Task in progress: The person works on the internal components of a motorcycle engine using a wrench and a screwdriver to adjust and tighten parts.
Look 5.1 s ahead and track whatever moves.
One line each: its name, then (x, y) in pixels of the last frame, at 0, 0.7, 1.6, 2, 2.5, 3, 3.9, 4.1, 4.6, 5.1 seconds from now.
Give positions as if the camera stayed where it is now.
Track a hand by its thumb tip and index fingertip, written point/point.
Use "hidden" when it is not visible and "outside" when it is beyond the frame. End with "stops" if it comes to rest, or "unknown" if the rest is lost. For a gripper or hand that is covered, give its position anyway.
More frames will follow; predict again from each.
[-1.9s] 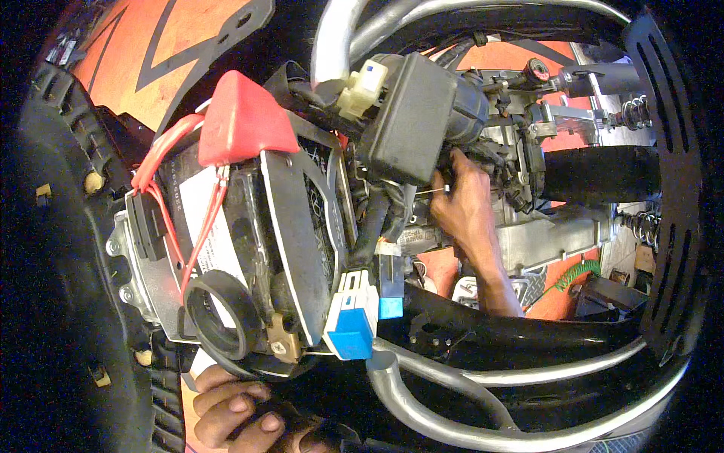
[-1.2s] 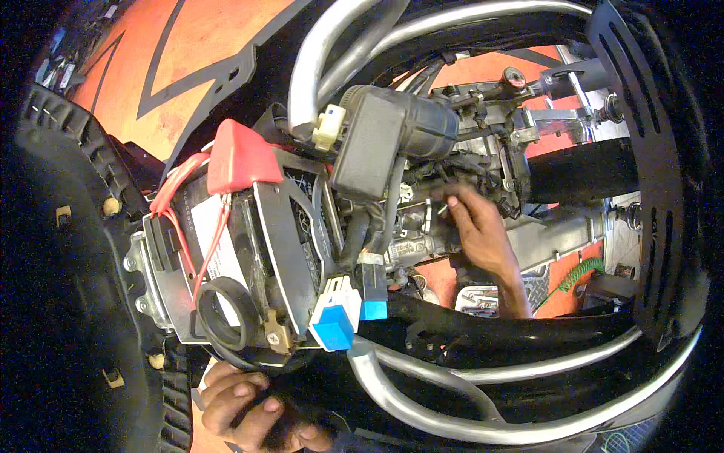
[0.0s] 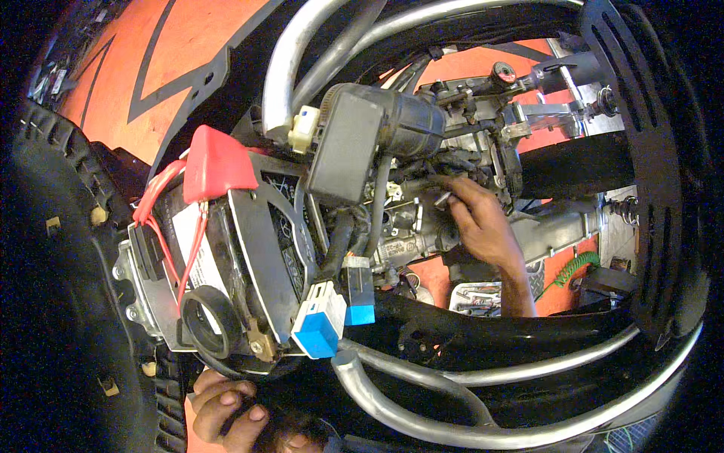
small metal wrench: (442, 199) hidden hidden hidden hidden (416, 192) hidden hidden hidden hidden
left hand: (298, 441)/(252, 408) (299, 440)/(255, 406) (304, 448)/(256, 415) (308, 440)/(259, 410) (306, 439)/(260, 412) (307, 448)/(262, 413) (428, 230)/(420, 220) (391, 280)/(383, 269) (376, 288)/(373, 282) (370, 288)/(370, 283)
right hand: (443, 201)/(439, 175) (412, 194)/(420, 173) (406, 195)/(411, 172) (413, 198)/(421, 168) (411, 191)/(423, 172) (415, 190)/(424, 180) (426, 188)/(416, 168) (416, 189)/(413, 176) (414, 192)/(407, 176) (412, 193)/(402, 185)

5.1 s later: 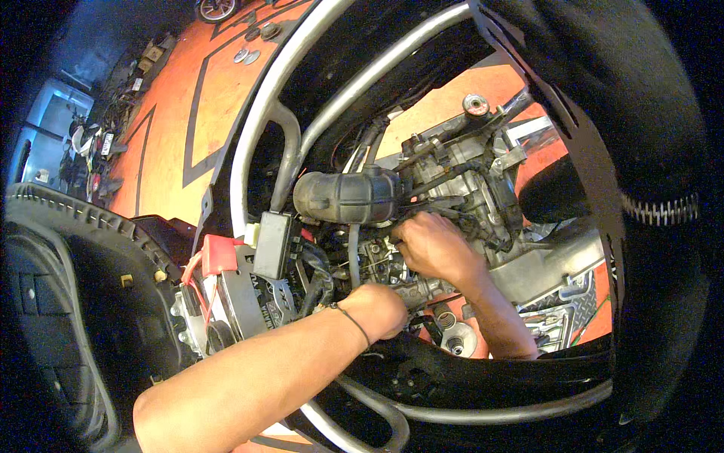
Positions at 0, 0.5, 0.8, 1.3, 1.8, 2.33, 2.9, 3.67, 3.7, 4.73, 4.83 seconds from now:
left hand: (375, 330)/(380, 325) (373, 334)/(376, 327) (396, 318)/(395, 315) (252, 349)/(243, 317) (236, 401)/(213, 374) (231, 401)/(205, 375) (235, 405)/(209, 376) (240, 401)/(222, 375) (242, 402)/(223, 375) (217, 361)/(212, 341) (217, 353)/(206, 332)
right hand: (406, 245)/(398, 238) (390, 258)/(391, 242) (399, 245)/(403, 240) (425, 259)/(419, 243) (417, 285)/(403, 283) (422, 289)/(407, 285) (425, 289)/(406, 277) (417, 287)/(409, 277) (416, 287)/(409, 278) (441, 254)/(431, 235) (496, 245)/(499, 222)

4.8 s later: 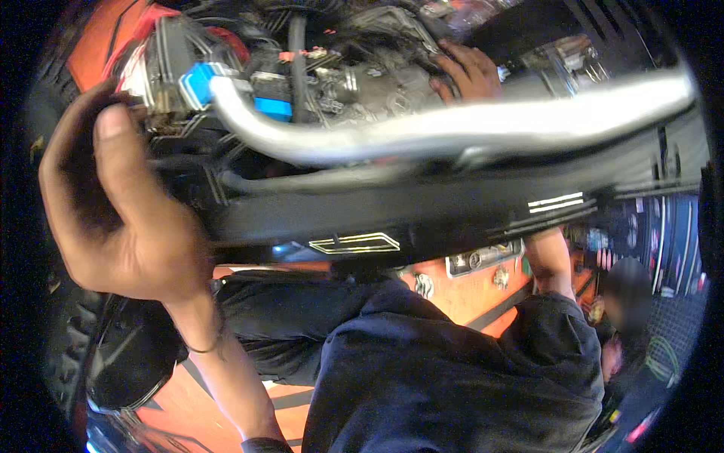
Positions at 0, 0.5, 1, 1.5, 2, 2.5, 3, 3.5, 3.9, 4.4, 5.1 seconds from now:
long silver L-shaped hex key: hidden hidden hidden hidden (236, 274) (248, 270) (357, 300) (445, 314) (448, 297) (442, 276) (442, 264)
left hand: (106, 110)/(102, 84) (117, 98)/(119, 62) (103, 125)/(127, 101) (262, 348)/(255, 351) (232, 310)/(232, 302) (247, 319)/(251, 313) (236, 292)/(226, 281) (228, 274)/(206, 264) (223, 275)/(204, 267) (218, 278)/(201, 268) (224, 286)/(201, 272)
right hand: (438, 81)/(439, 54) (505, 249)/(509, 245) (425, 275)/(429, 272) (366, 255)/(369, 248) (247, 267)/(245, 259) (270, 256)/(267, 250) (334, 262)/(326, 241) (441, 334)/(438, 329) (443, 311)/(442, 310) (442, 282)/(440, 282) (439, 270)/(441, 267)

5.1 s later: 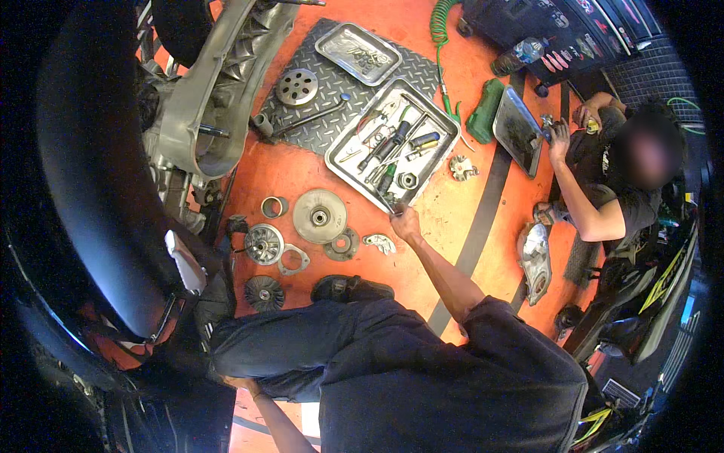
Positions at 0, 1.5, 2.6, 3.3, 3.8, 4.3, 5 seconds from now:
long silver L-shaped hex key: (391, 204) hidden (86, 142) (74, 194) (78, 188) (66, 214) (75, 168)
left hand: (240, 358)/(218, 360) (203, 389)/(195, 389) (156, 378)/(153, 380) (189, 400)/(194, 396) (202, 408)/(204, 403) (201, 401)/(200, 397) (217, 402)/(214, 400)
right hand: (392, 212)/(394, 206) (413, 149)/(409, 153) (103, 139)/(107, 131) (95, 183)/(66, 179) (98, 185)/(71, 176) (82, 205)/(57, 202) (88, 184)/(83, 185)

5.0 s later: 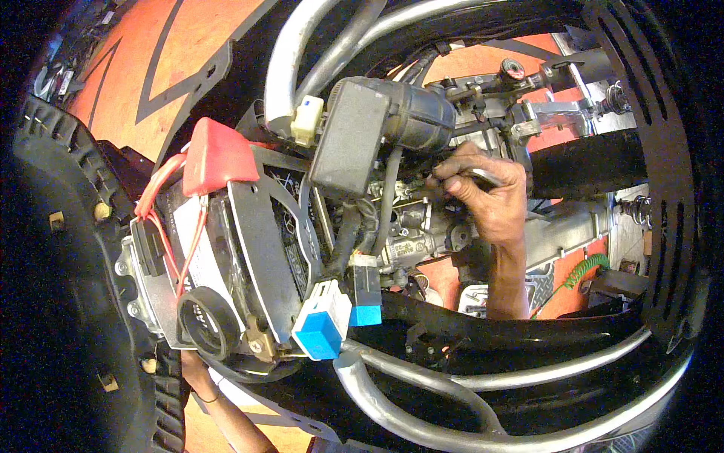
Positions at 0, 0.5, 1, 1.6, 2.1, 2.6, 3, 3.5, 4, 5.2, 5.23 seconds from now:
long silver L-shaped hex key: (475, 173) (430, 180) (431, 163) (434, 175) (434, 190) (443, 168) (432, 193) (434, 170) (424, 179) (425, 207) (424, 207)
right hand: (441, 184)/(435, 172) (409, 183)/(413, 167) (409, 184)/(409, 164) (413, 188)/(413, 176) (403, 189)/(402, 177) (407, 185)/(410, 168) (399, 201)/(397, 180) (410, 188)/(410, 172) (404, 188)/(405, 183) (415, 235)/(408, 214) (416, 236)/(409, 216)

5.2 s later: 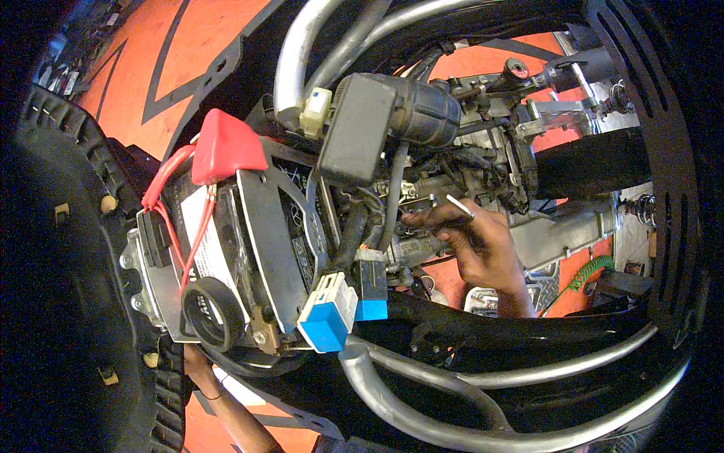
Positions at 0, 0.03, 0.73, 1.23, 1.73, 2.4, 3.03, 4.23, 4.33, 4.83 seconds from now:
long silver L-shaped hex key: (450, 204) (450, 204) (460, 212) (454, 230) (444, 221) (419, 219) (457, 220) (457, 230) (472, 232) (469, 259)
right hand: (439, 232)/(434, 210) (440, 233)/(435, 213) (424, 246)/(429, 224) (435, 240)/(421, 226) (427, 244)/(421, 225) (429, 236)/(424, 219) (435, 236)/(434, 225) (427, 223)/(449, 229) (434, 234)/(438, 227) (509, 290)/(427, 265)

